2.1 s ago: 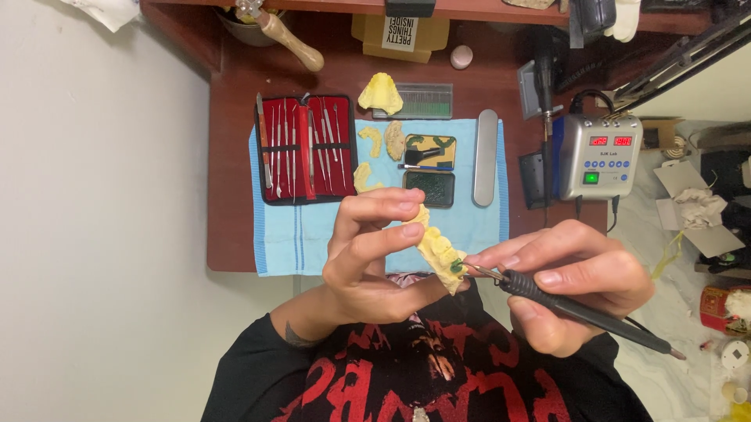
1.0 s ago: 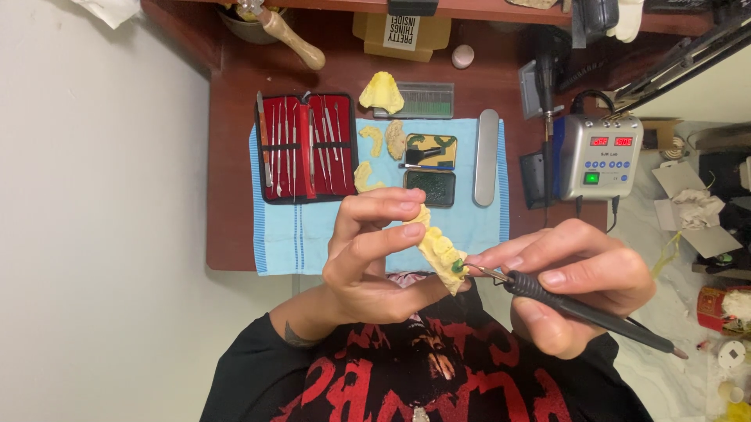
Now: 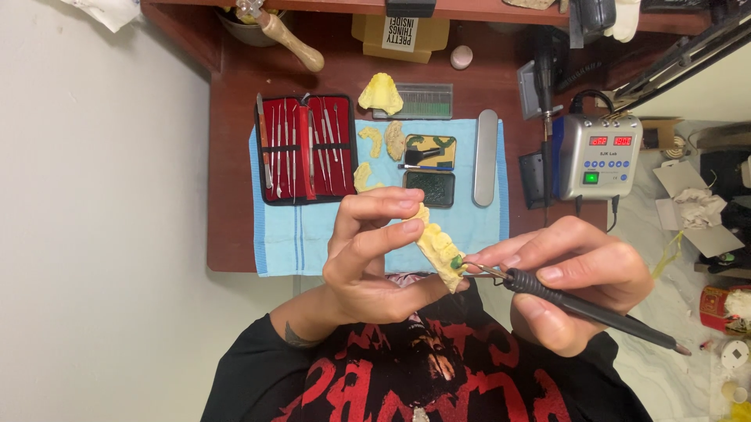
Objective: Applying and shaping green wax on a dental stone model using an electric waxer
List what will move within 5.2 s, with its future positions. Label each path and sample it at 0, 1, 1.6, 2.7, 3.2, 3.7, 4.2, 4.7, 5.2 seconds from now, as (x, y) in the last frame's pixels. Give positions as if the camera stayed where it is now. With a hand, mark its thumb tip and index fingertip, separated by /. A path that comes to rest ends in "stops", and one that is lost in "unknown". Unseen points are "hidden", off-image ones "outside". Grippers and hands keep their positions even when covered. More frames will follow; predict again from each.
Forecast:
yellow dental stone model with green wax tooth: (438, 250) (426, 250) (408, 223) (388, 179) (387, 176) (395, 178) (396, 181) (391, 178) (393, 199)
black electric waxer pen: (577, 306) (577, 269) (502, 215) (467, 203) (462, 201) stops
left hand: (468, 280)/(416, 230) (417, 297)/(420, 226) (385, 262)/(412, 200) (353, 172)/(370, 146) (353, 171)/(370, 141) (361, 173)/(378, 147) (363, 174)/(382, 150) (367, 181)/(378, 141) (426, 235)/(391, 165)
right hand: (530, 297)/(554, 277) (538, 254)/(565, 242) (461, 198)/(480, 196) (438, 191)/(449, 186) (431, 190)/(442, 183) stops

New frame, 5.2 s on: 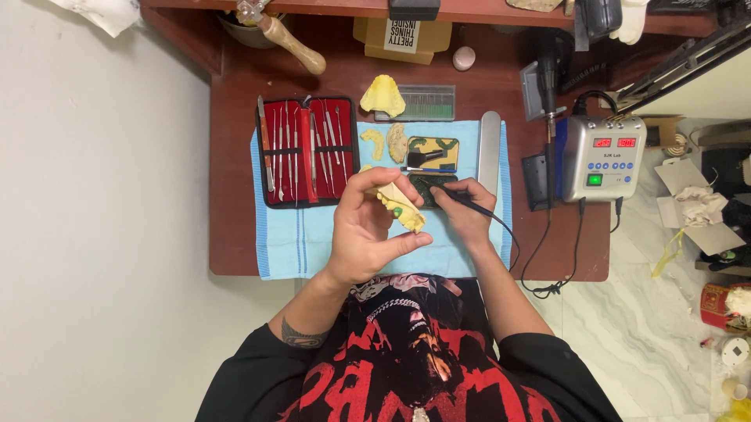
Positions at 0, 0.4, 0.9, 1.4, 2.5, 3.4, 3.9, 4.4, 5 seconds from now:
yellow dental stone model with green wax tooth: (397, 204) (396, 192) (404, 195) (402, 192) (398, 195) (395, 193) (388, 187) (381, 184) (381, 180)
left hand: (430, 240)/(394, 170) (423, 222)/(390, 149) (428, 228)/(395, 158) (427, 226)/(395, 156) (422, 228)/(390, 157) (420, 226)/(389, 154) (409, 217)/(374, 144) (399, 203)/(369, 154) (346, 167)/(374, 162)

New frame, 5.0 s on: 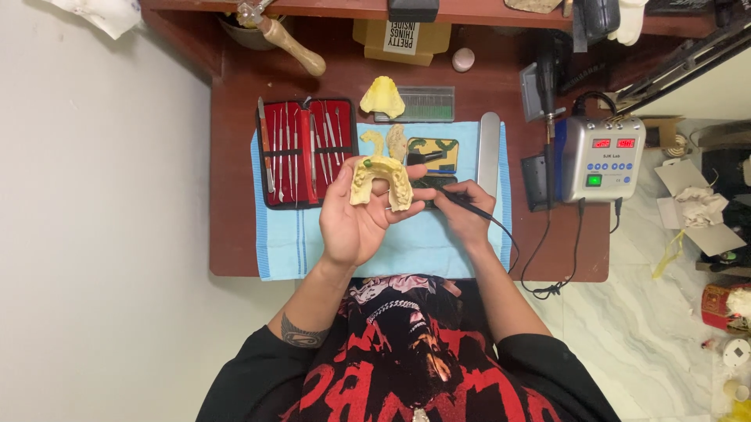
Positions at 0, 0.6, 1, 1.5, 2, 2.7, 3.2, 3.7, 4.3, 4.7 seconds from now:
yellow dental stone model with green wax tooth: (381, 181) (385, 179) (390, 187) (393, 191) (396, 191) (390, 196) (429, 247) (425, 269) stops
black electric waxer pen: (462, 203) (463, 203) (462, 203) (462, 203) (462, 204) (476, 209) (574, 289) (579, 311) stops
left hand: (346, 167)/(374, 163) (362, 187)/(376, 157) (381, 209)/(388, 150) (389, 218)/(394, 155) (397, 222)/(394, 158) (397, 228)/(388, 162) (420, 280)/(439, 212) (396, 296)/(446, 238) (402, 293)/(451, 238) (401, 292)/(451, 240)
right hand: (433, 192)/(444, 187) (432, 191)/(444, 186) (433, 191)/(444, 186) (434, 191)/(445, 186) (431, 191)/(444, 186) (442, 194)/(457, 190) (527, 285)/(552, 262) (521, 311)/(539, 287) (508, 304)/(530, 287) (505, 304)/(529, 287)

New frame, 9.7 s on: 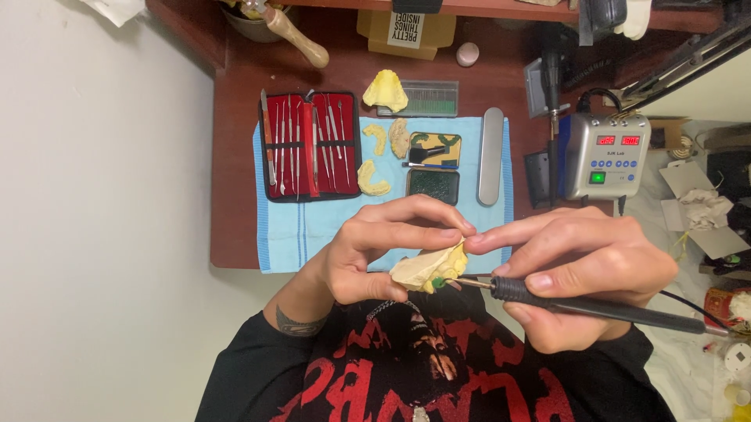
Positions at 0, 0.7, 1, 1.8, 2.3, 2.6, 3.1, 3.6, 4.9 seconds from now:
left hand: (403, 294)/(457, 237) (400, 293)/(454, 238) (400, 292)/(454, 239) (401, 293)/(453, 241) (401, 294)/(456, 240) (401, 294)/(452, 239) (408, 293)/(451, 238) (420, 297)/(438, 232) (421, 303)/(439, 236)
right hand: (510, 301)/(537, 283) (507, 300)/(534, 281) (510, 301)/(536, 283) (509, 301)/(535, 282) (513, 301)/(537, 284) (508, 303)/(536, 284) (521, 294)/(544, 275) stops

